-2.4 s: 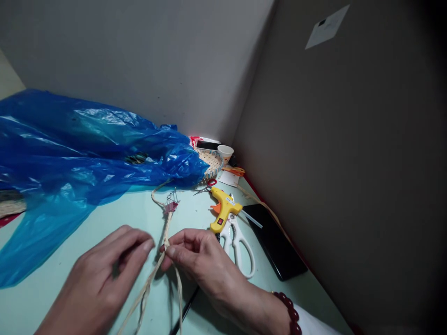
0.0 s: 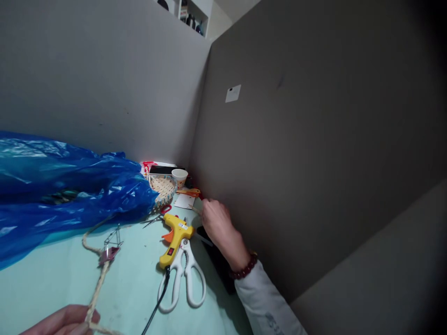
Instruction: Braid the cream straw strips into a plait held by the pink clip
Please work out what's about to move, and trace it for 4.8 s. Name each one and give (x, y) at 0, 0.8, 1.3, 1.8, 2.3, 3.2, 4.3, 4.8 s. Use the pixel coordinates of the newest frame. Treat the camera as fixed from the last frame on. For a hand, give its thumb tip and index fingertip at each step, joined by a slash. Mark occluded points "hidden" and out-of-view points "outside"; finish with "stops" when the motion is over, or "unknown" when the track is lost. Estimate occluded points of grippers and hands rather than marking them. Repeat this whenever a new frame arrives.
single cream straw strip: (208, 220) (149, 296) (96, 313) (103, 318) (104, 316) (94, 316) (106, 304) (107, 308)
right hand: (205, 212)/(201, 215) (138, 280)/(132, 286) (107, 310)/(122, 331) outside (125, 320)/(132, 334) (101, 316)/(93, 331) (115, 303)/(113, 317) outside

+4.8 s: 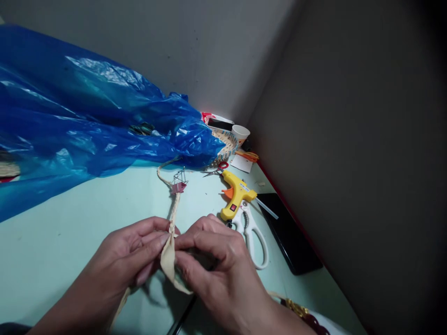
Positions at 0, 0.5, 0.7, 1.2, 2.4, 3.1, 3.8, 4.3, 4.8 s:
left hand: (182, 239)/(174, 231) (182, 239)/(178, 235) (182, 235)/(180, 233) (176, 229)/(175, 230) (186, 240)/(176, 240) (178, 244)/(171, 243) (168, 246)/(162, 256) unknown
right hand: (172, 252)/(161, 266) (180, 238)/(179, 246) (181, 238)/(181, 247) (188, 239)/(186, 249) (178, 249)/(189, 262) (177, 243)/(178, 270) (177, 247)/(184, 271) (180, 247)/(191, 276) (182, 243)/(183, 281)

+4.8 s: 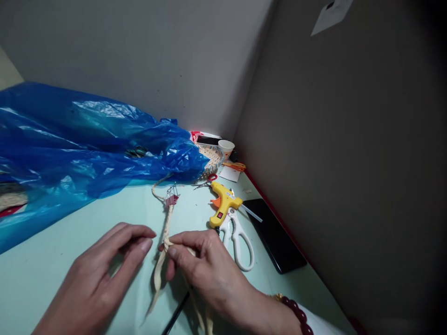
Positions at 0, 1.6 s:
left hand: (158, 242)/(155, 246) (175, 257)/(167, 275)
right hand: (171, 250)/(171, 282) (142, 302)/(157, 303)

